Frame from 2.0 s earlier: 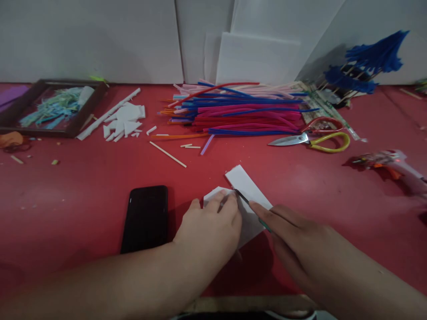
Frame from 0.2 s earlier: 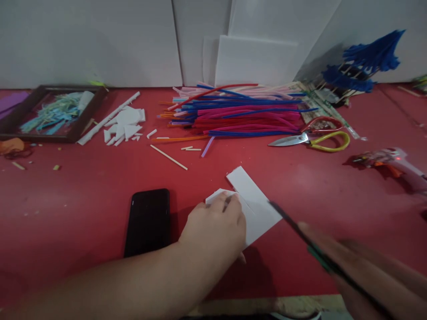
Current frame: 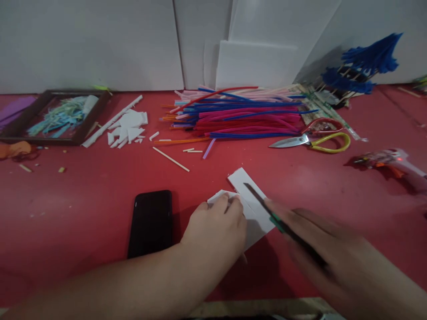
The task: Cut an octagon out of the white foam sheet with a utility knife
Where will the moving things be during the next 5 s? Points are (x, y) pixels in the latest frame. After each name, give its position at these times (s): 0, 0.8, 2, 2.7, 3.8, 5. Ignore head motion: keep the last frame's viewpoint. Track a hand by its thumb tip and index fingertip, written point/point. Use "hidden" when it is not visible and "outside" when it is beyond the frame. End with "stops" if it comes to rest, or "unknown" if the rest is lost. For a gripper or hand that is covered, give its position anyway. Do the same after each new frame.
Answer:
black and green utility knife: (288, 231) (272, 228) (303, 245) (277, 218) (277, 222) (275, 223)
white foam sheet: (246, 212) (246, 210) (238, 207) stops
left hand: (241, 250)/(236, 214) (237, 225)/(238, 212) (231, 235)/(226, 204) (229, 228)/(235, 213) (233, 219)/(237, 204) (233, 218)/(238, 206)
right hand: (290, 231)/(258, 201) (275, 230)/(243, 204) (302, 248)/(284, 212) (278, 218)/(256, 199) (281, 221)/(249, 204) (279, 225)/(241, 199)

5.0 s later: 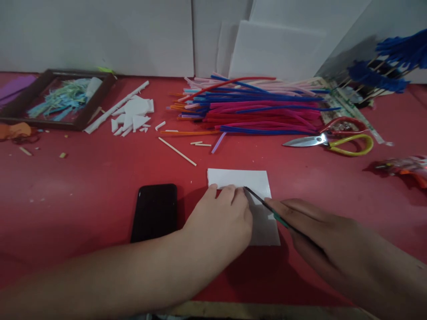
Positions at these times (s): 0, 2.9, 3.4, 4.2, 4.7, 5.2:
black and green utility knife: (287, 226) hidden (318, 252) (302, 236) (292, 240) (288, 238)
white foam sheet: (246, 206) (244, 205) (245, 204) (231, 205) stops
left hand: (239, 217)/(245, 205) (239, 239)/(243, 200) (244, 242)/(243, 200) (241, 250)/(242, 206) (238, 232)/(246, 210) (240, 232)/(249, 212)

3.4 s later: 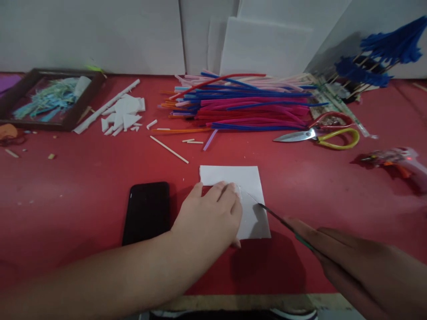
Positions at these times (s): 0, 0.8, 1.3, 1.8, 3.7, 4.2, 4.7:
black and green utility knife: (306, 244) (289, 228) (281, 233) (278, 231) (346, 260) (293, 237) (282, 225)
white foam sheet: (237, 201) (224, 202) (223, 201) (223, 202) (224, 201) (226, 212) (219, 227)
left hand: (236, 237)/(235, 196) (234, 245)/(234, 203) (231, 228)/(239, 206) (232, 228)/(241, 208) (219, 251)/(235, 203) (216, 227)/(223, 194) (246, 247)/(247, 218)
right hand: (317, 249)/(276, 224) (292, 231)/(259, 202) (285, 234)/(249, 208) (285, 237)/(246, 206) (343, 267)/(322, 224) (283, 227)/(272, 191) (282, 224)/(255, 201)

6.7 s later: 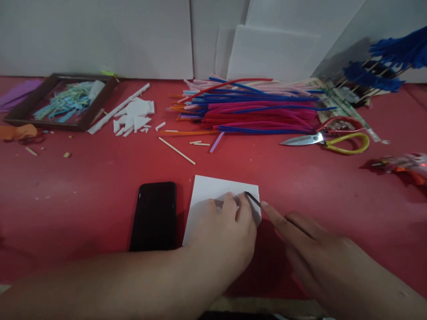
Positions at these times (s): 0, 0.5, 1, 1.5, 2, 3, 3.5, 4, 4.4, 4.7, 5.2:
black and green utility knife: (272, 220) (274, 221) (273, 220) (278, 224) (305, 262) (287, 238) (284, 236) (280, 232) (279, 230) (285, 237) (305, 261)
left hand: (241, 224)/(247, 207) (241, 224)/(246, 207) (238, 224)/(247, 207) (241, 223)/(247, 205) (241, 226)/(247, 202) (238, 240)/(241, 200) (243, 226)/(248, 206) (243, 222)/(251, 204) (244, 224)/(249, 208) (242, 222)/(248, 206) (237, 234)/(246, 209)
right hand: (292, 244)/(253, 210) (293, 246)/(253, 211) (292, 237)/(253, 204) (296, 245)/(255, 210) (314, 261)/(273, 226) (292, 239)/(262, 207) (288, 239)/(259, 210) (287, 237)/(258, 209) (287, 237)/(259, 209) (295, 245)/(260, 213) (310, 262)/(281, 224)

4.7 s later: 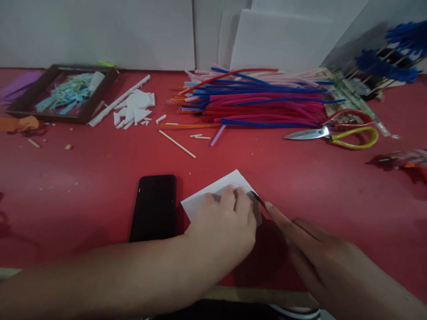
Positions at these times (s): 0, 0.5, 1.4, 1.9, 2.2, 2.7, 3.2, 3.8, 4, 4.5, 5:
black and green utility knife: (284, 231) (304, 254) (298, 181) (346, 188) stops
white foam sheet: (222, 212) (222, 213) (201, 207) (236, 183) (250, 191) (238, 172) (175, 130) (122, 95) stops
white foam octagon: hidden hidden (234, 197) (268, 164) (266, 167) (292, 159) (293, 159) (299, 161) (296, 165) (278, 169) (254, 180)
small white foam sliver: hidden (258, 195) (258, 195) (258, 195) (258, 195) (258, 195) (258, 195) (263, 182) (230, 145) hidden hidden
left hand: (241, 215)/(248, 199) (236, 227)/(246, 202) (234, 175)/(222, 172) (264, 162)/(240, 151) (262, 165)/(239, 160) (240, 140)/(223, 138) unknown
right hand: (294, 239)/(259, 207) (309, 256)/(280, 218) (268, 172)/(257, 159) (279, 159)/(264, 159) (276, 157)/(257, 158) (300, 149)/(290, 148) (304, 146)/(296, 147) (314, 150)/(301, 150) (310, 153)/(293, 156) (296, 157)/(276, 168) (282, 174)/(257, 164)

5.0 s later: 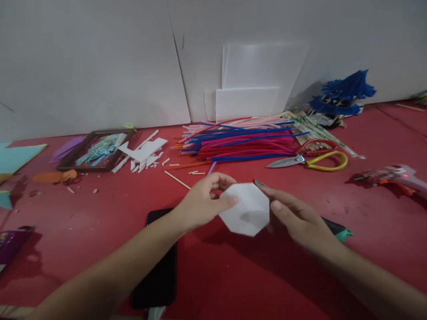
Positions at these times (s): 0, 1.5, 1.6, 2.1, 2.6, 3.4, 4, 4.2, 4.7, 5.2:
black and green utility knife: (307, 215) (307, 215) (307, 215) (307, 215) (307, 215) (307, 215) (297, 209) (300, 215) (280, 234) (289, 244)
white foam octagon: (245, 209) (235, 202) (234, 201) (229, 203) (242, 198) (233, 217) (227, 217) (234, 224) (242, 231) (241, 231)
left hand: (241, 200)/(236, 186) (224, 194)/(224, 181) (223, 195)/(224, 181) (216, 210)/(220, 184) (229, 200)/(224, 177) (230, 220)/(227, 194) (230, 244)/(236, 211) (237, 255)/(239, 221) (240, 260)/(243, 230) (240, 258)/(244, 228)
right hand: (262, 203)/(247, 193) (271, 189)/(266, 193) (270, 191)/(264, 193) (269, 192)/(264, 192) (257, 224)/(258, 175) (255, 221)/(239, 194) (289, 207)/(279, 197) (292, 214)/(275, 203) (276, 231)/(249, 219) (287, 243)/(251, 224)

